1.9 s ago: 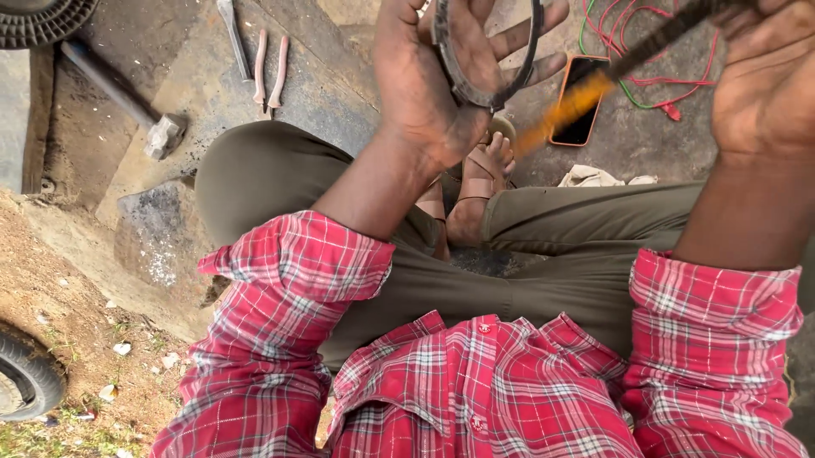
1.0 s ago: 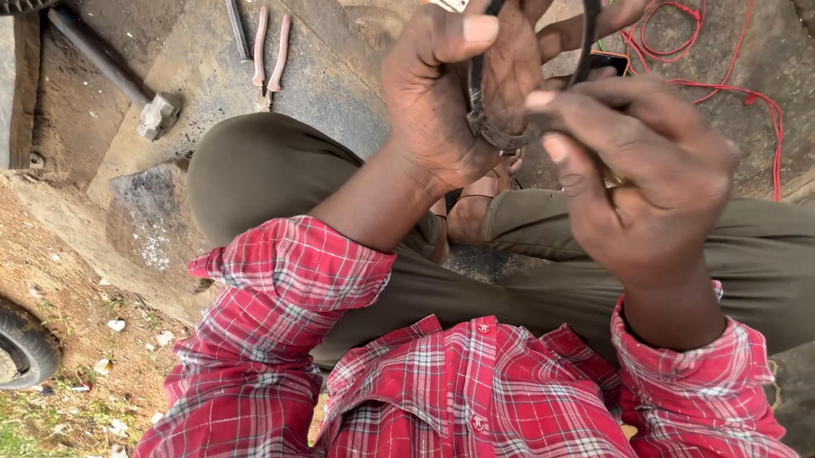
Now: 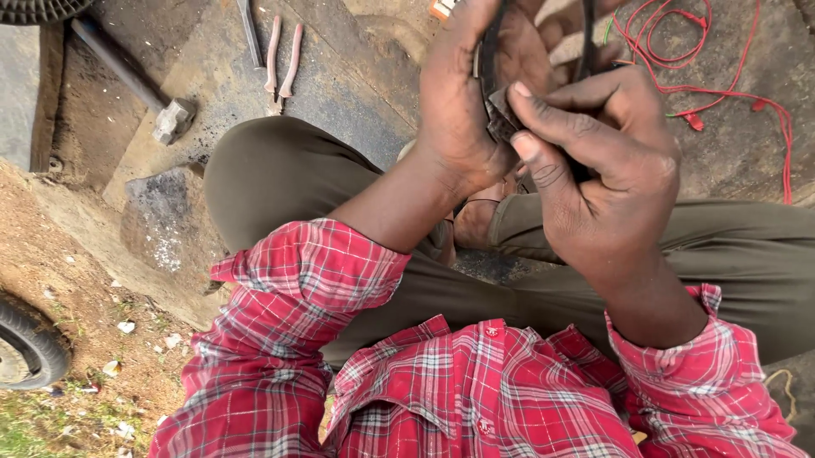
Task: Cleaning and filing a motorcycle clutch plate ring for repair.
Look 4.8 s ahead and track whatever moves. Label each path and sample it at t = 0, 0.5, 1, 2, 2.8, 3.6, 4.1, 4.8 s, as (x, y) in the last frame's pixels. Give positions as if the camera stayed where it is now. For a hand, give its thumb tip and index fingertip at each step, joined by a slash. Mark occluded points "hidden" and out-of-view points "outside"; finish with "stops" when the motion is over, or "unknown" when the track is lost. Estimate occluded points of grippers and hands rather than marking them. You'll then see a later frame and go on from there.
black clutch plate ring: (535, 57) (547, 53) (536, 47) (526, 53) (517, 50) (498, 31) (493, 34) (491, 39)
flat metal blade with orange end: (541, 137) (553, 140) (570, 167) (563, 180) (570, 170) (570, 165) (569, 165) (574, 178)
left hand: outside/(519, 9) outside outside outside outside/(506, 1) (453, 15)/outside (445, 16)/outside (455, 32)/outside
right hand: (510, 137)/(518, 100) (518, 134)/(524, 91) (519, 138)/(520, 96) (508, 134)/(507, 88) (511, 143)/(514, 102) (524, 145)/(523, 102) (526, 152)/(525, 108) (525, 160)/(523, 115)

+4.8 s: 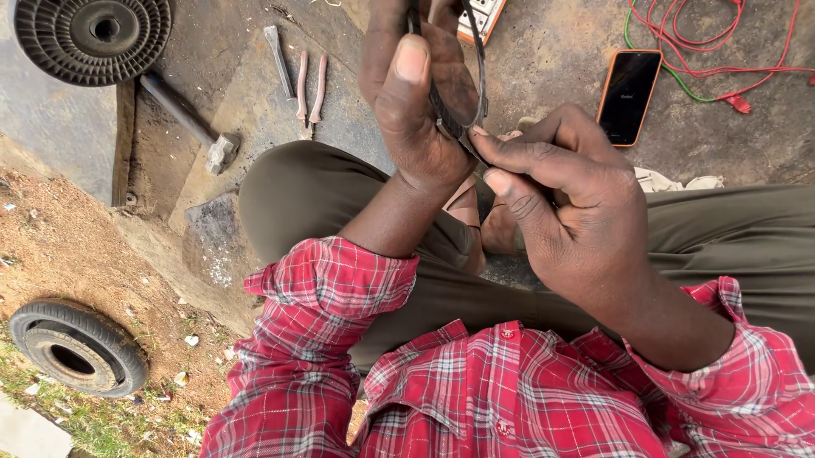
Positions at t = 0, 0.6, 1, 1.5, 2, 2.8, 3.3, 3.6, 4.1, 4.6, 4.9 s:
black clutch plate ring: (447, 64) (445, 60) (474, 64) (520, 79) (518, 74) (474, 67) (483, 69) (469, 72) (462, 76) (467, 76) (470, 76)
flat metal blade with orange end: (541, 188) (539, 189) (548, 188) (582, 163) (565, 187) (538, 185) (544, 191) (549, 192) (499, 160) stops
left hand: (409, 65)/outside (393, 69)/outside (403, 45)/outside outside (454, 20)/(527, 17) (423, 42)/outside (399, 33)/(457, 8) (401, 50)/(446, 14) (420, 81)/(432, 14) (431, 86)/(449, 6) (433, 85)/(453, 8)
right hand: (492, 176)/(482, 134) (480, 164)/(474, 128) (482, 161)/(478, 126) (504, 151)/(489, 116) (504, 154)/(498, 113) (494, 155)/(485, 125) (494, 158)/(483, 127) (493, 166)/(486, 127) (503, 173)/(491, 136) (514, 176)/(495, 149) (521, 173)/(498, 151)

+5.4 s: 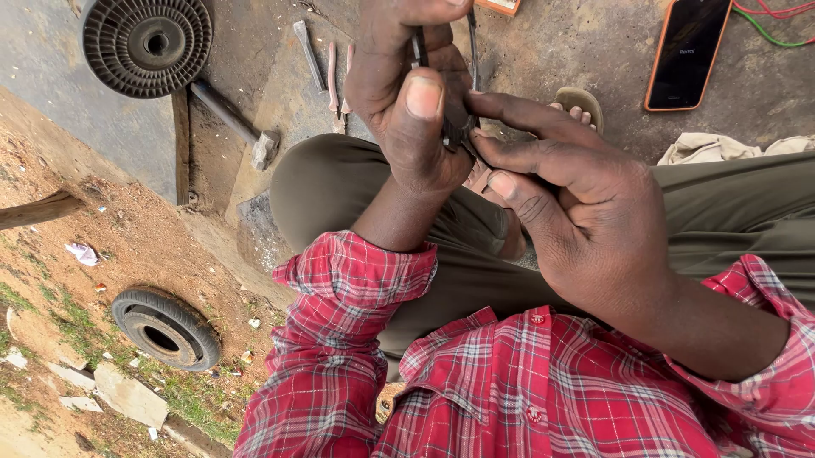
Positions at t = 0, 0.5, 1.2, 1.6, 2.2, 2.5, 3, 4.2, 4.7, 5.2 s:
black clutch plate ring: (446, 70) (451, 64) (457, 71) (461, 67) (434, 56) (442, 74) (483, 57) (530, 38) (518, 45) (521, 37)
flat metal blade with orange end: (486, 165) (487, 160) (484, 169) (490, 164) (524, 144) (544, 169) (564, 220) (545, 221) (561, 218) (575, 219)
left hand: (415, 91)/(448, 18) (412, 77)/(446, 11) (395, 79)/outside (400, 69)/outside (315, 48)/(382, 6) (297, 48)/outside (334, 39)/outside outside outside outside
right hand: (493, 183)/(482, 152) (492, 172)/(481, 141) (481, 183)/(473, 150) (479, 175)/(474, 140) (533, 161)/(523, 115) (527, 175)/(521, 126) (504, 190)/(496, 149) (488, 178)/(472, 140) (493, 164)/(468, 129) (503, 163)/(461, 134)

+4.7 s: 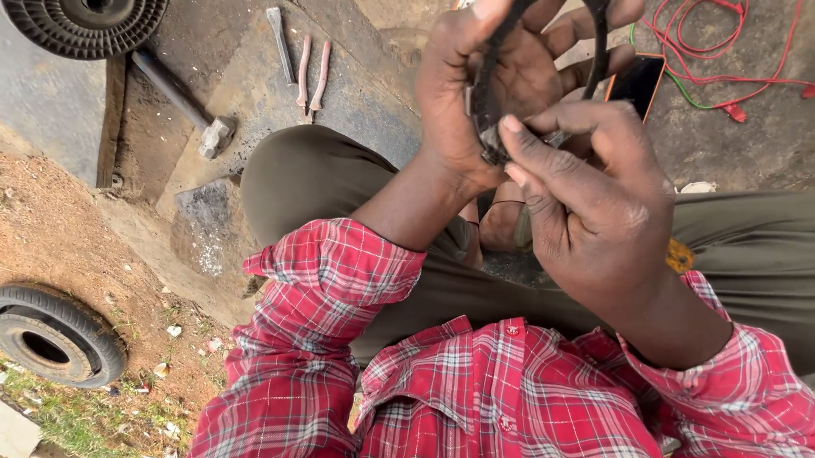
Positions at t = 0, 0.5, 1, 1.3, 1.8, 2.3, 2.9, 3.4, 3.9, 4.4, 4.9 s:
black clutch plate ring: (539, 66) (533, 66) (535, 72) (512, 89) (575, 211) (587, 172) (582, 166) (584, 160) (579, 158) (554, 197) (491, 173)
flat metal blade with orange end: (573, 197) (584, 199) (583, 164) (621, 121) (758, 151) (748, 158) (743, 156) (709, 158) (693, 160) (788, 137) (756, 136)
left hand: (455, 7)/outside outside (491, 15)/outside (488, 20)/outside (654, 144)/(691, 87) (672, 143)/(692, 93) (663, 137)/(645, 114) (633, 127)/(630, 105) (623, 121)/(620, 100) (624, 125)/(615, 116) (547, 52)/(526, 95)
right hand: (516, 152)/(508, 114) (523, 153)/(502, 117) (534, 135)/(533, 104) (612, 142)/(601, 103) (718, 104)/(733, 31) (698, 109)/(699, 53) (687, 104)/(679, 64) (654, 111)/(637, 87) (650, 107)/(623, 97) (793, 51)/(742, 47) (695, 76)/(685, 49)

